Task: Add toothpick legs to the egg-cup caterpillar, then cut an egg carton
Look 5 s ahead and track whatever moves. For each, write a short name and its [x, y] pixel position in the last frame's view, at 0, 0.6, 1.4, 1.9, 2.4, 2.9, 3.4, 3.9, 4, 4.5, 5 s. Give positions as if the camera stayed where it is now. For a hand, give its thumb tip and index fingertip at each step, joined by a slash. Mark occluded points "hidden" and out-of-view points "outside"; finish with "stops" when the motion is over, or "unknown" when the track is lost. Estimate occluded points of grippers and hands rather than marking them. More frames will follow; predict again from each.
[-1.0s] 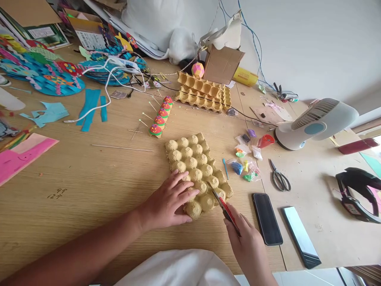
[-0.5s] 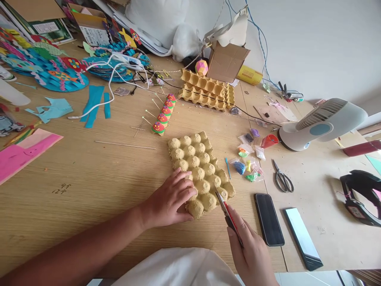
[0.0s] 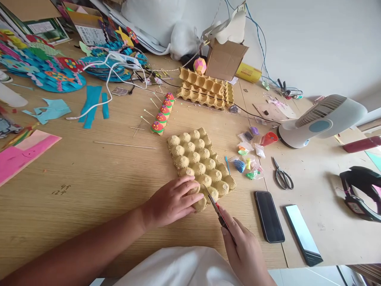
yellow egg carton tray: [199, 166] [200, 166] [199, 166] [199, 165] [199, 165] [203, 165] [204, 157] [203, 152] stops
red utility knife: [220, 214] [231, 213] [229, 217] [226, 214] [228, 219] [220, 219] [213, 208] [211, 201] [212, 201] [211, 202] [210, 204]
left hand: [194, 206]/[202, 195] [194, 210]/[202, 201] [194, 211]/[202, 200] [194, 211]/[201, 200] [194, 210]/[201, 200] [187, 204]/[196, 196] [190, 190]/[197, 181] [189, 183]/[195, 174] stops
right hand: [227, 229]/[220, 206] [236, 227]/[230, 205] [234, 232]/[228, 209] [232, 229]/[225, 206] [234, 235]/[227, 212] [226, 232]/[221, 205] [216, 216]/[213, 194] [214, 206]/[210, 188] stops

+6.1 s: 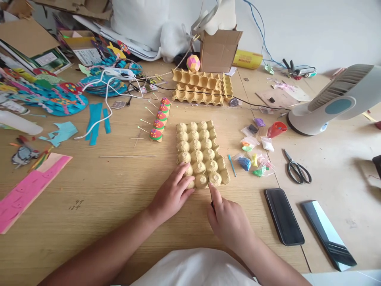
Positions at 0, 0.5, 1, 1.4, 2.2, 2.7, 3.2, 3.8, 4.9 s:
red utility knife: [213, 204] [213, 205] [214, 206] [214, 203] [214, 207] [212, 204] [214, 206] hidden [217, 219]
left hand: [192, 187]/[195, 179] [191, 188]/[195, 179] [191, 188]/[196, 179] [191, 187]/[195, 179] [191, 188]/[195, 179] [191, 188]/[195, 179] [191, 187]/[195, 179] [191, 187]/[195, 179] [199, 181]/[201, 167]
right hand: [214, 207]/[211, 187] [215, 206]/[212, 187] [215, 209]/[211, 189] [215, 205]/[212, 187] [215, 210]/[212, 190] [215, 208]/[212, 189] [215, 207]/[211, 182] [215, 206]/[212, 181] [210, 196]/[209, 173]

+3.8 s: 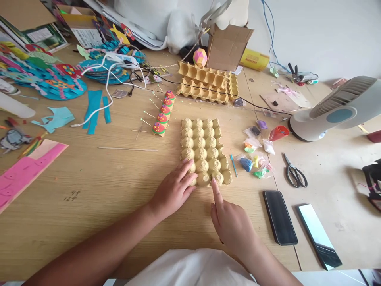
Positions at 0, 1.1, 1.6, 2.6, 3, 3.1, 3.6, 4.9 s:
red utility knife: hidden [217, 217] hidden hidden hidden hidden [214, 221] [215, 225]
left hand: [193, 184]/[197, 176] [201, 178]/[204, 165] [205, 177]/[205, 166] stops
right hand: [216, 204]/[214, 180] [212, 194]/[211, 172] [213, 198]/[213, 175] [213, 197]/[212, 174] [213, 199]/[211, 176] [213, 199]/[210, 175] [212, 196]/[210, 178] [213, 197]/[211, 179]

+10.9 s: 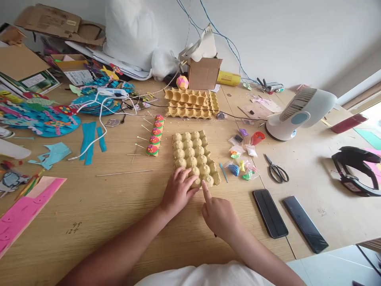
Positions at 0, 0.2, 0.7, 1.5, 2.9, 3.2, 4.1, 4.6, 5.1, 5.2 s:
red utility knife: [215, 234] [216, 234] [217, 235] [213, 229] [216, 237] [218, 241] [214, 231] [216, 238] [217, 242] [213, 233]

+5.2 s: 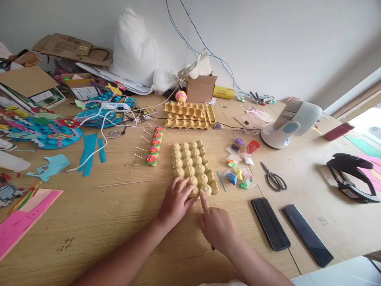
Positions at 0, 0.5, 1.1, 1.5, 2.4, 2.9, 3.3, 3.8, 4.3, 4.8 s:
red utility knife: [213, 247] [212, 245] [216, 256] [218, 259] [216, 249] [215, 244] [215, 244] [215, 247] [218, 257] [212, 245]

